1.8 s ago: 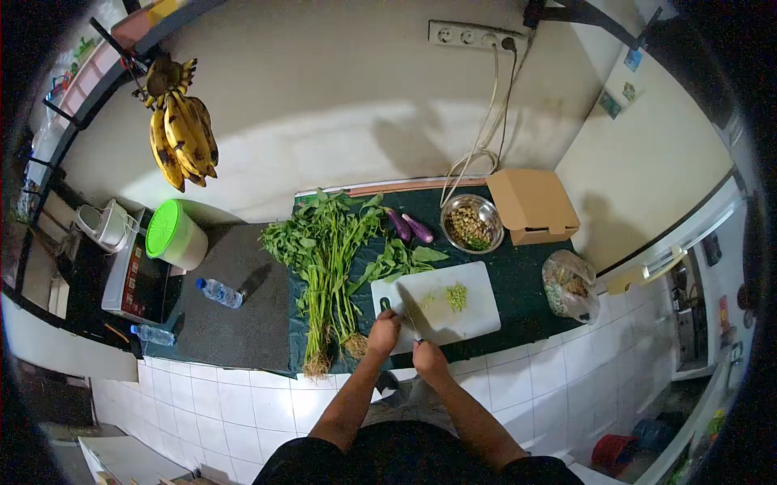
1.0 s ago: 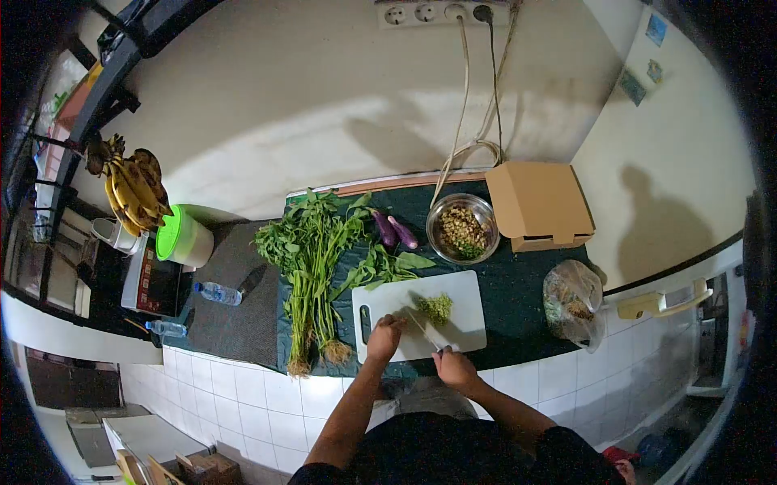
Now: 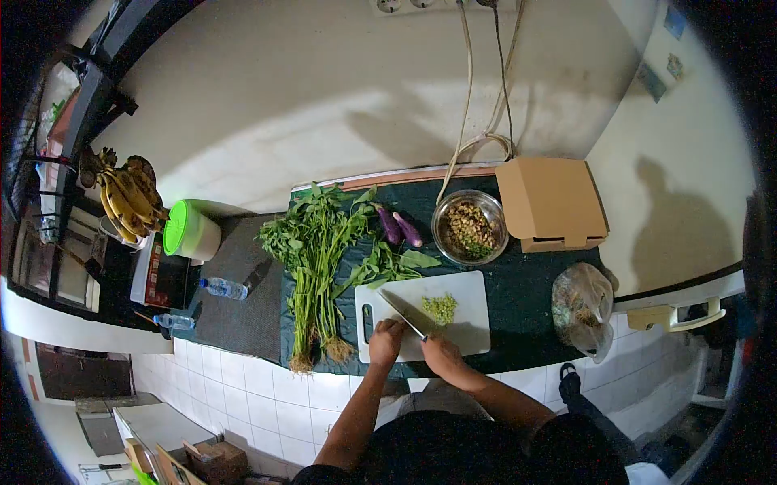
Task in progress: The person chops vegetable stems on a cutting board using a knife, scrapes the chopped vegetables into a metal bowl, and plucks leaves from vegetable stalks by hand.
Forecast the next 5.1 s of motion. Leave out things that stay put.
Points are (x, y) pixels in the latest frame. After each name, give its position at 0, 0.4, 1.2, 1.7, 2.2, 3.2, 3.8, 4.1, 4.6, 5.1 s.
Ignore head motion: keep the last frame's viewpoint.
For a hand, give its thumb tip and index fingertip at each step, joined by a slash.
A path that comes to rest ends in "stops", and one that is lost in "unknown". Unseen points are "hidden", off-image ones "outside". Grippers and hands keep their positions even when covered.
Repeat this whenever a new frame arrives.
kitchen knife: (404, 318) (402, 316) (395, 315) (400, 318) (398, 322) (423, 325) (432, 329) (430, 335) (428, 334) (424, 333)
left hand: (400, 331)/(402, 324) (401, 330)/(401, 325) (395, 327)/(395, 324) (399, 337)/(399, 331) (395, 333)/(393, 329) (401, 346)/(403, 321) (412, 307)/(418, 300) (408, 275)/(411, 273) (402, 275)/(412, 264) (392, 271)/(393, 262)
right hand: (420, 344)/(430, 346) (416, 342)/(426, 345) (411, 343)/(421, 346) (411, 344)/(422, 347) (408, 350)/(418, 353) (445, 353)/(462, 345) (453, 346)/(464, 334) (454, 348)/(465, 338) (461, 350)/(460, 334) (454, 341)/(456, 326)

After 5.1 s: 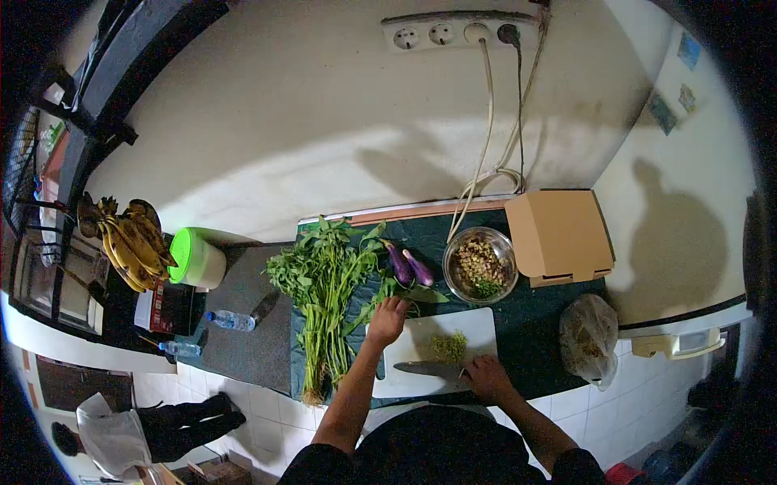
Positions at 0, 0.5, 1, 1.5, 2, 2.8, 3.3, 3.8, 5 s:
green leaves with thin stems: hidden (381, 289) (366, 308) (366, 308) (375, 313) (410, 358) (405, 377) (388, 355) (365, 369)
left hand: (403, 312)/(405, 303) (375, 307)/(378, 299) (346, 310)/(347, 304) (354, 313)/(352, 306) (357, 318)/(359, 312) (391, 371)/(392, 360) (391, 383)/(395, 377) (368, 374)/(372, 357) (371, 372)/(379, 370)
right hand: (465, 379)/(467, 364) (416, 317)/(420, 310) (398, 299)/(397, 292) (385, 301)/(378, 295) (401, 303)/(396, 294) (435, 352)/(434, 345) (419, 383)/(411, 367) (408, 367)/(407, 359) (368, 366)/(367, 353)

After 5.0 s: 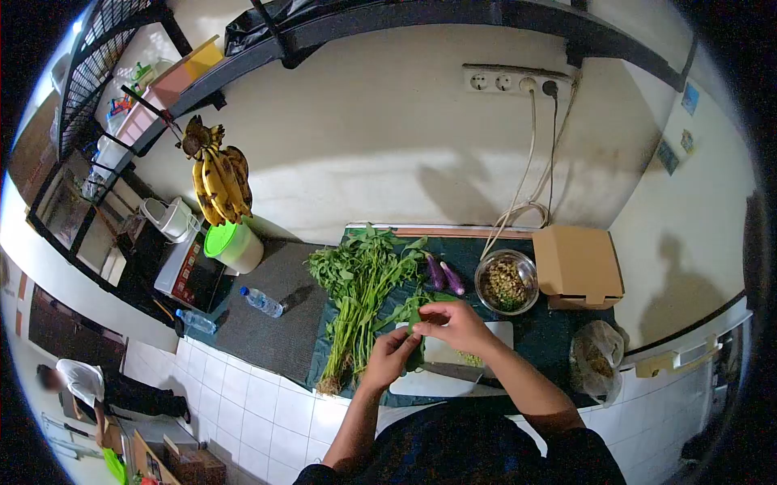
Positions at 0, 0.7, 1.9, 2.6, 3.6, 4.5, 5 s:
green leaves with thin stems: (413, 332) (411, 351) (429, 340) (430, 337) (439, 341) (453, 352) (458, 348)
left hand: (418, 336)/(423, 338) (406, 336)/(415, 336) (430, 346)/(428, 342) (413, 339)/(416, 329) (414, 339)/(420, 335) (453, 360)/(453, 346) (446, 351)/(449, 342)
right hand: (419, 325)/(417, 318) (421, 344)/(417, 332) (438, 335)/(439, 330) (447, 332)/(444, 328) (461, 350)/(454, 342) stops

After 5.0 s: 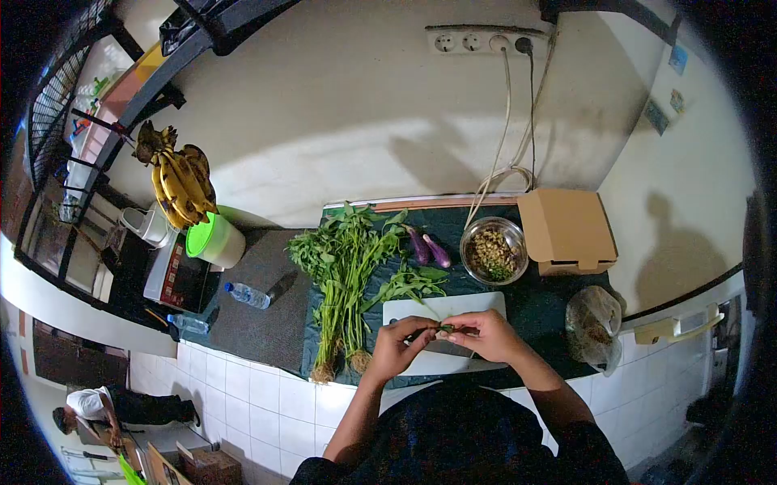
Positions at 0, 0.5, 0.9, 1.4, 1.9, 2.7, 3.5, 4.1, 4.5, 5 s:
left hand: (431, 333)/(434, 323) (436, 337)/(438, 327) (441, 340)/(438, 326) (433, 337)/(438, 328) (424, 335)/(424, 322) (421, 347)/(424, 333) (427, 335)/(428, 327) (436, 351)/(437, 337) (432, 350)/(433, 341) (427, 341)/(428, 342)
right hand: (451, 336)/(444, 324) (454, 328)/(450, 325) (457, 326)/(455, 323) (454, 331)/(455, 325) (455, 328)/(457, 324) (457, 338)/(451, 326) (456, 332)/(460, 324) (460, 332)/(466, 326) stops

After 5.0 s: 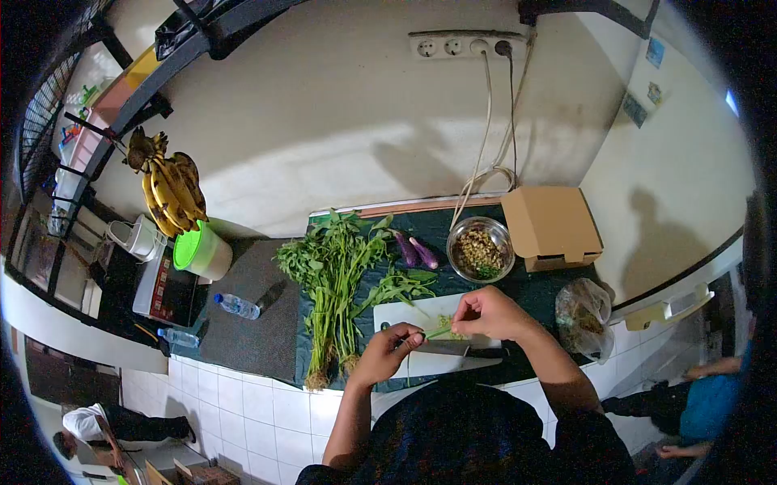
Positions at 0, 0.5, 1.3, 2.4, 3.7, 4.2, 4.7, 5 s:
kitchen knife: (452, 348) (452, 348) (452, 348) (452, 348) (452, 352) (448, 349) (442, 340) (439, 338)
green leaves with thin stems: (437, 331) (424, 327) (417, 327) (423, 325) stops
left hand: (421, 338)/(422, 339) (411, 326)/(407, 331) (405, 330)/(405, 327) (414, 337)/(424, 327) stops
right hand: (456, 331)/(458, 325) (437, 329)/(441, 326) (436, 323)/(436, 324) (435, 319)/(437, 317) (476, 372)/(480, 356) (458, 388)/(467, 381) (449, 372)/(458, 368) (445, 376)/(455, 372)

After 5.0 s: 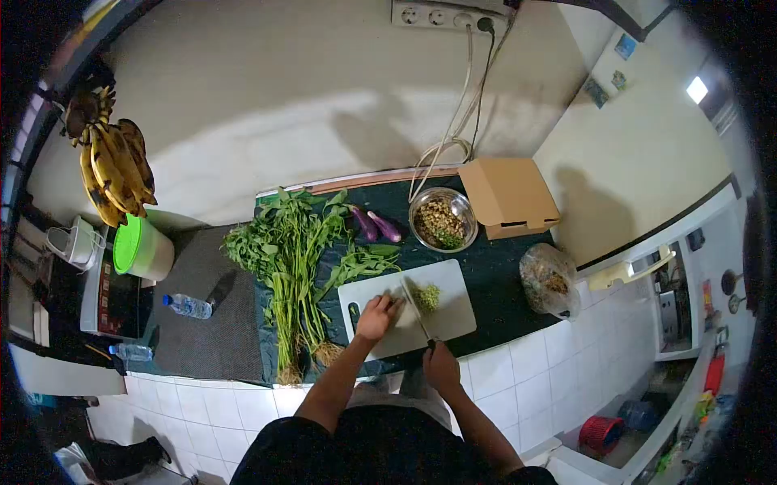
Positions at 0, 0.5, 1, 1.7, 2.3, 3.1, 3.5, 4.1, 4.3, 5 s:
kitchen knife: (416, 312) (412, 312) (413, 312) (410, 307) (408, 306) (407, 307) stops
right hand: (429, 350)/(437, 344) (415, 354)/(427, 342) (416, 355)/(423, 348) (412, 343)/(423, 335) (409, 348)/(417, 341) (410, 345)/(419, 339) (406, 350)/(415, 342) (404, 342)/(412, 336) (401, 351)/(410, 347) (404, 342)/(411, 338)

